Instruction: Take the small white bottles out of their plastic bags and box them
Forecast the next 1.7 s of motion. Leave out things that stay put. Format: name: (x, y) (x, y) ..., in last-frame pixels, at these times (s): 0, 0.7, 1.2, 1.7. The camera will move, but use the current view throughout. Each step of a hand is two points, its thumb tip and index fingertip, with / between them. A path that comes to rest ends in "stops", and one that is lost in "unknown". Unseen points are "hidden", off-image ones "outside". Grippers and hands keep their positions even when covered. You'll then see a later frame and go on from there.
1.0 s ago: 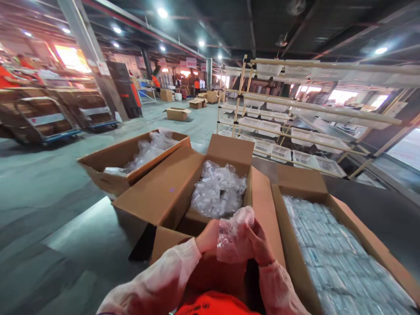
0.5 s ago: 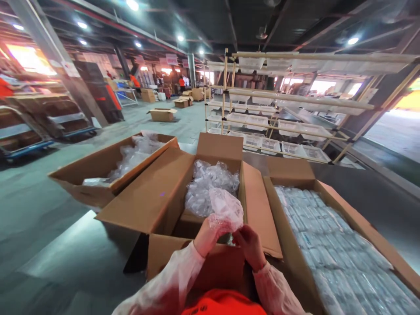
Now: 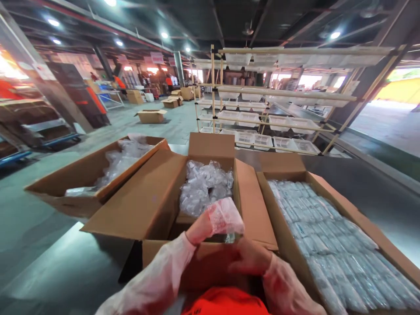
small white bottle in bubble bag: (224, 217) (236, 212) (238, 230) (243, 242)

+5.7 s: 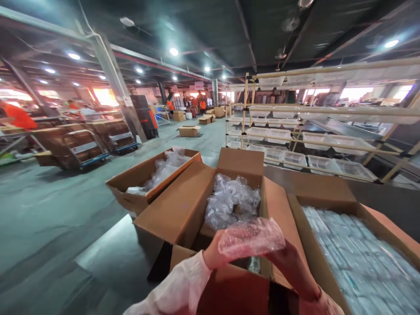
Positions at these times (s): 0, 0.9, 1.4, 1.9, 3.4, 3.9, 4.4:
small white bottle in bubble bag: (251, 238) (267, 245) hidden hidden hidden hidden hidden
small white bottle in bubble bag: hidden hidden hidden (252, 230) (269, 220) (266, 228) (257, 257)
left hand: (247, 251)/(249, 241) (264, 241)/(263, 237) (257, 224)/(254, 225) (263, 243)/(263, 240) (254, 222)/(252, 216) (251, 224)/(251, 233) (249, 252)/(252, 253)
right hand: (261, 250)/(259, 240) (270, 261)/(268, 244) unknown

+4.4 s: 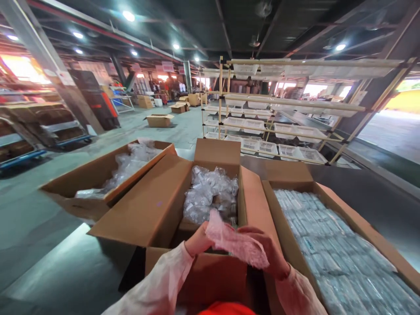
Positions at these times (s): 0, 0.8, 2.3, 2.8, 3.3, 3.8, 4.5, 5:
small white bottle in bubble bag: (235, 241) (234, 227) hidden hidden hidden hidden hidden hidden
small white bottle in bubble bag: hidden hidden hidden hidden hidden (234, 229) (241, 236) (256, 236)
left hand: (228, 238)/(231, 237) (233, 218)/(235, 225) (224, 211)/(222, 212) unknown
right hand: (241, 250)/(239, 243) (238, 246)/(238, 226) (263, 221)/(262, 219) (249, 227)/(247, 229) (248, 226)/(244, 226) (243, 218)/(240, 211) (250, 227)/(248, 215) (260, 222)/(253, 217)

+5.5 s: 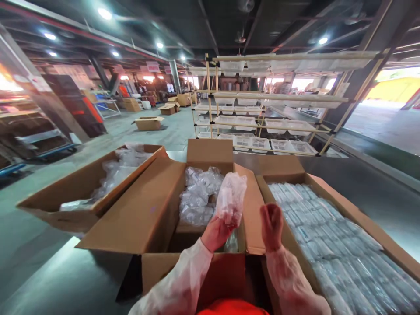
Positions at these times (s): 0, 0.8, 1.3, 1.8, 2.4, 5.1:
small white bottle in bubble bag: (230, 199) (227, 201) (232, 210) (230, 231) (238, 211) hidden
left hand: (229, 213)/(234, 215) (225, 214)/(222, 218) (233, 213)/(233, 211) (231, 237)/(241, 226) (232, 221)/(234, 216) (223, 209)/(220, 208)
right hand: (253, 208)/(254, 206) (232, 218)/(230, 217) (221, 236)/(219, 238) unknown

